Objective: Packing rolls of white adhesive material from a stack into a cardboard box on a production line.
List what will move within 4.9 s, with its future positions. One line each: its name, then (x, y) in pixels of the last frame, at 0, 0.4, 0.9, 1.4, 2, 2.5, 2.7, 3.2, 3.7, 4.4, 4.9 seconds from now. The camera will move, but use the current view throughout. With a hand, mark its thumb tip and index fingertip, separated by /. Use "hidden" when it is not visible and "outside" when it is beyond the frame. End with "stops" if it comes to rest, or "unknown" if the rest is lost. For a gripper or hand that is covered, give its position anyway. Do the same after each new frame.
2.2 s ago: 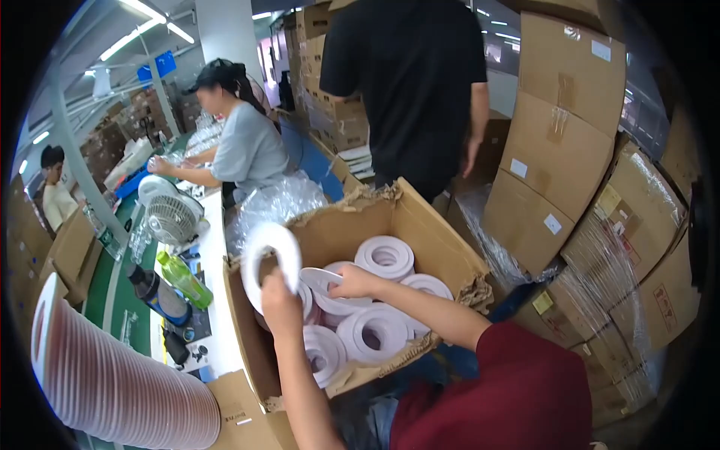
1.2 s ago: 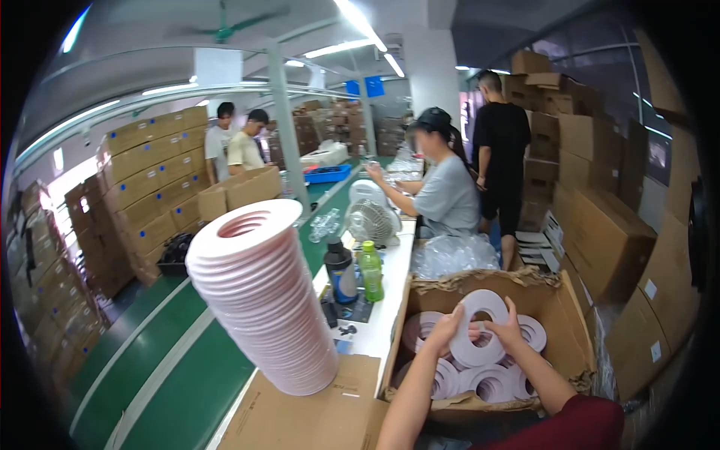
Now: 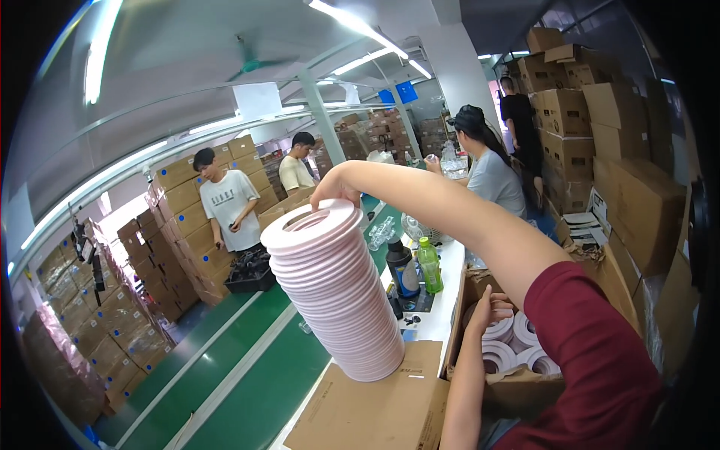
white flat ring: (312, 228) (309, 232) (298, 238) hidden hidden hidden hidden hidden hidden hidden hidden
white flat ring: hidden hidden hidden (496, 315) (489, 318) (501, 308) (524, 304) (523, 312) (501, 308) (503, 315) (493, 325)
white flat ring: hidden hidden hidden (497, 312) (490, 316) (503, 305) (527, 303) (527, 312) (543, 295) (545, 288) (550, 285)
left hand: (487, 284)/(505, 294) (488, 287)/(503, 301) (489, 289)/(503, 300) (495, 311)/(489, 315) (473, 328)/(468, 329) (479, 320)/(474, 322) (510, 310)/(504, 308) (527, 320)/(523, 316) (480, 296)/(490, 300) (504, 319)/(496, 294) (489, 304)/(496, 314)
right hand: (315, 215)/(322, 211) (331, 189)/(330, 202) (323, 195)/(321, 208) (512, 270)/(509, 257) (503, 334)/(495, 320) (512, 335)/(507, 321) (518, 309)/(520, 311) (530, 304)/(522, 313) (539, 298)/(537, 305) (540, 297)/(536, 288) (542, 292)/(541, 297)

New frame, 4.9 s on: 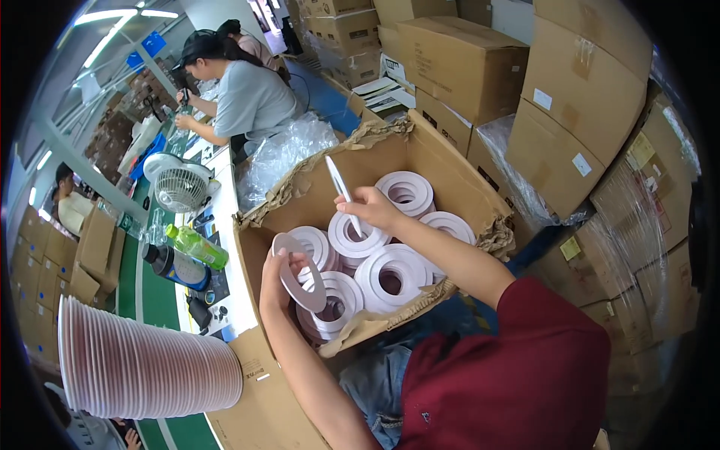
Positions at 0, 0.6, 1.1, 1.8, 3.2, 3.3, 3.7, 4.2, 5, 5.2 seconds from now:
white flat ring: (299, 272) (289, 262) (292, 256) (285, 255) (300, 248) (300, 250) (300, 249) (301, 262) (278, 236) (274, 226)
white flat ring: (344, 196) (348, 191) (344, 203) (347, 219) (311, 201) (322, 206) (316, 211) (317, 230) (336, 213) (338, 239)
left hand: (280, 250)/(297, 255) (277, 260)/(285, 264) (290, 261)/(291, 254) (293, 254)/(283, 231) (307, 244)/(306, 247) (308, 245)/(306, 248) (306, 247)/(306, 251) (303, 248)/(304, 248) (295, 250)/(291, 245) (289, 250)/(283, 239)
right hand: (337, 206)/(341, 209) (344, 200)/(346, 194) (343, 202)/(343, 203) (347, 216)/(344, 220) (342, 201)/(341, 194) (343, 210)/(339, 204) (345, 203)/(346, 197) (343, 210)/(336, 206) (343, 219)/(344, 219) (342, 231)/(343, 237)

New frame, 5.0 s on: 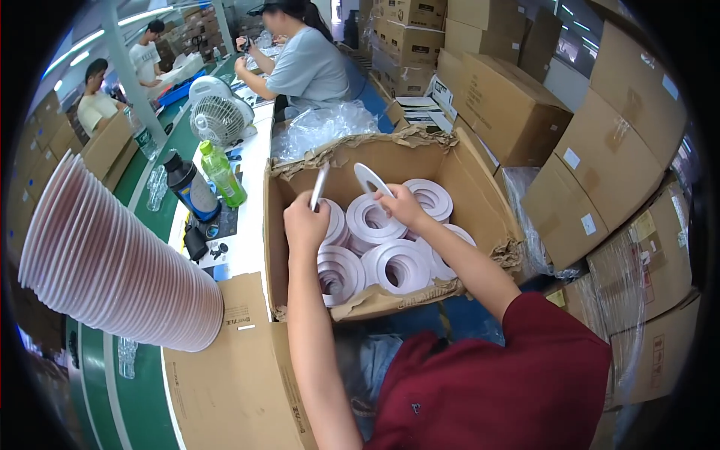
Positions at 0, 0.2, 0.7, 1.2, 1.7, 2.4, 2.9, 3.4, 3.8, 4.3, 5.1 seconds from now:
white flat ring: (318, 189) (323, 176) (320, 181) (328, 200) (291, 196) (350, 209) (350, 201) (129, 66) (55, 159) (54, 196) hidden
white flat ring: (377, 189) (370, 213) (373, 216) (372, 216) (381, 184) (356, 207) (351, 197) (99, 63) (39, 163) (42, 198) (32, 206)
left hand: (326, 209)/(322, 204) (325, 205)/(322, 193) (331, 206)/(329, 198) (337, 207)/(332, 196) (300, 189)/(300, 196) (323, 188)/(342, 198) (335, 194)/(344, 190) (308, 183)/(338, 175) (326, 191)/(350, 192) (339, 206)/(334, 189) (323, 215)/(319, 214)
right hand: (378, 199)/(378, 199) (373, 209)/(371, 215) (374, 211)/(366, 215) (372, 207)/(363, 212) (396, 186)/(383, 191) (358, 205)/(369, 177) (349, 183)/(357, 174) (134, 56)/(154, 42) (62, 152)/(78, 130) (58, 190)/(72, 161) (408, 210)/(389, 188)

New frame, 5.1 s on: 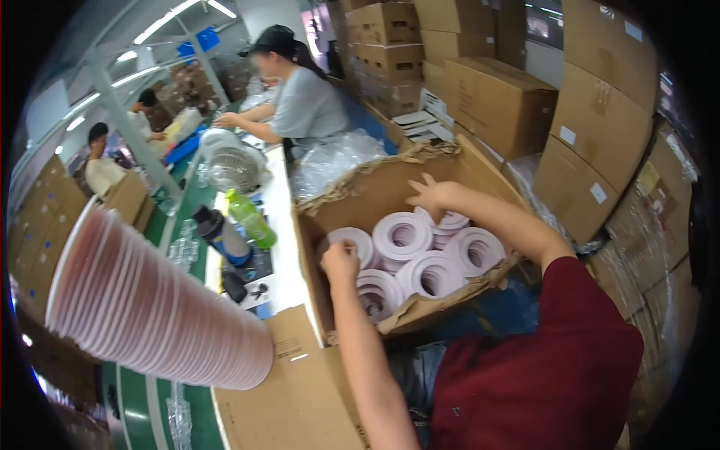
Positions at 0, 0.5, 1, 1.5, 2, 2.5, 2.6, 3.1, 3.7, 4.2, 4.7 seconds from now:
white flat ring: (476, 253) (479, 258) (485, 251) (398, 214) (368, 226) (357, 239) (356, 232) (356, 212) (356, 227) (360, 233) (361, 245)
white flat ring: (476, 250) (479, 255) (485, 247) (402, 211) (400, 224) (407, 214) (409, 201) (409, 189) (409, 203) (415, 151) (385, 215)
left hand: (356, 242)/(351, 242) (372, 266)/(366, 265) (371, 265)/(367, 265) (407, 242)/(400, 232) (346, 227)/(359, 233) (319, 233)/(343, 238) (321, 231)/(343, 234) (361, 230)/(355, 221) (333, 233)/(335, 229) (357, 233)/(361, 236) (366, 240)/(359, 246)
right hand: (434, 222)/(412, 205) (463, 263)/(488, 260) (470, 258)/(484, 255) (408, 197)/(399, 212) (400, 203)/(391, 216) (403, 199)/(397, 216) (409, 194)/(399, 207) (414, 193)/(404, 194) (408, 204)/(403, 203) (420, 175)/(421, 174) (410, 201)/(415, 197)

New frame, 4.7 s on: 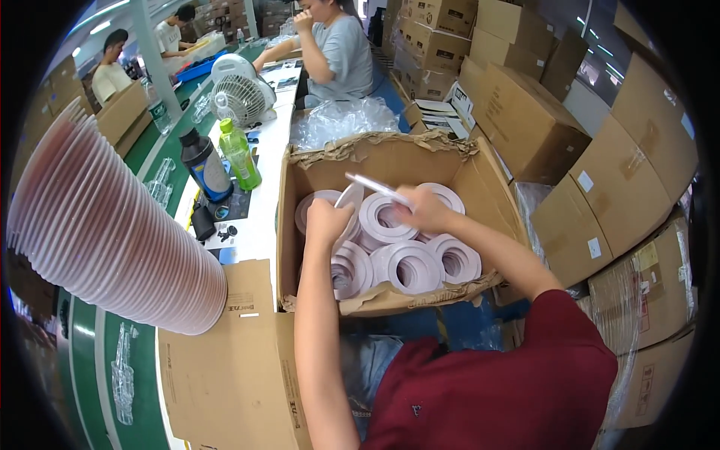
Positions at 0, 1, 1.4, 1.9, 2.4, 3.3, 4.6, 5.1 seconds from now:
white flat ring: (345, 214) (343, 219) (332, 182) (349, 198) (350, 191) (371, 197) (62, 132) (58, 163)
white flat ring: (380, 190) (382, 199) (398, 178) (387, 221) (385, 217) (378, 193) (61, 126) (57, 158)
left hand: (352, 209)/(342, 213) (345, 201)/(341, 213) (336, 198)/(329, 200) (358, 206)/(355, 196) (352, 209)/(346, 204) (363, 205)/(362, 195) (346, 195)/(362, 198) (351, 205)/(361, 202)
right hand: (409, 184)/(415, 182) (404, 207)/(406, 202) (407, 196)/(410, 194) (383, 222)/(384, 219) (384, 214)/(384, 210) (391, 195)/(410, 166) (75, 113)/(83, 113) (80, 130)/(91, 133)

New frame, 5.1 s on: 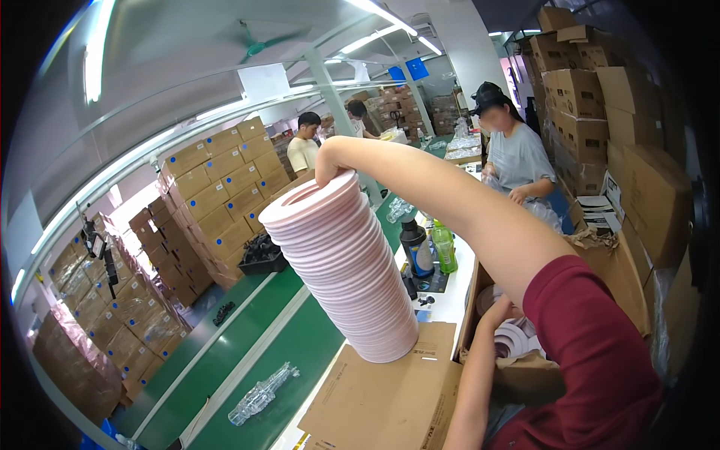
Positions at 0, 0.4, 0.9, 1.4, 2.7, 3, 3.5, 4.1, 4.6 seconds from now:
white flat ring: (309, 198) (323, 187) (324, 183) (315, 196) hidden hidden hidden hidden hidden
white flat ring: (308, 193) (323, 182) (324, 179) (314, 191) (301, 184) stops
white flat rings, nested pair: (563, 350) (563, 350) (563, 350) (563, 350) (563, 350) (563, 350) (565, 349) (567, 296) (542, 301)
left hand: (529, 290)/(535, 290) (533, 300)/(538, 293) (531, 301)/(535, 297) (528, 301)/(531, 310) (511, 311)/(506, 309) (509, 309)/(505, 307) (518, 321)/(513, 317) (541, 310)/(538, 297) (540, 309)/(536, 308)
right hand: (336, 184)/(342, 189) (345, 179)/(358, 190) (343, 181)/(348, 183) (332, 188)/(343, 182) (539, 305)/(540, 304) (574, 331)/(577, 310) (569, 356)/(575, 339) (567, 299)/(560, 292) (547, 299)/(542, 277)

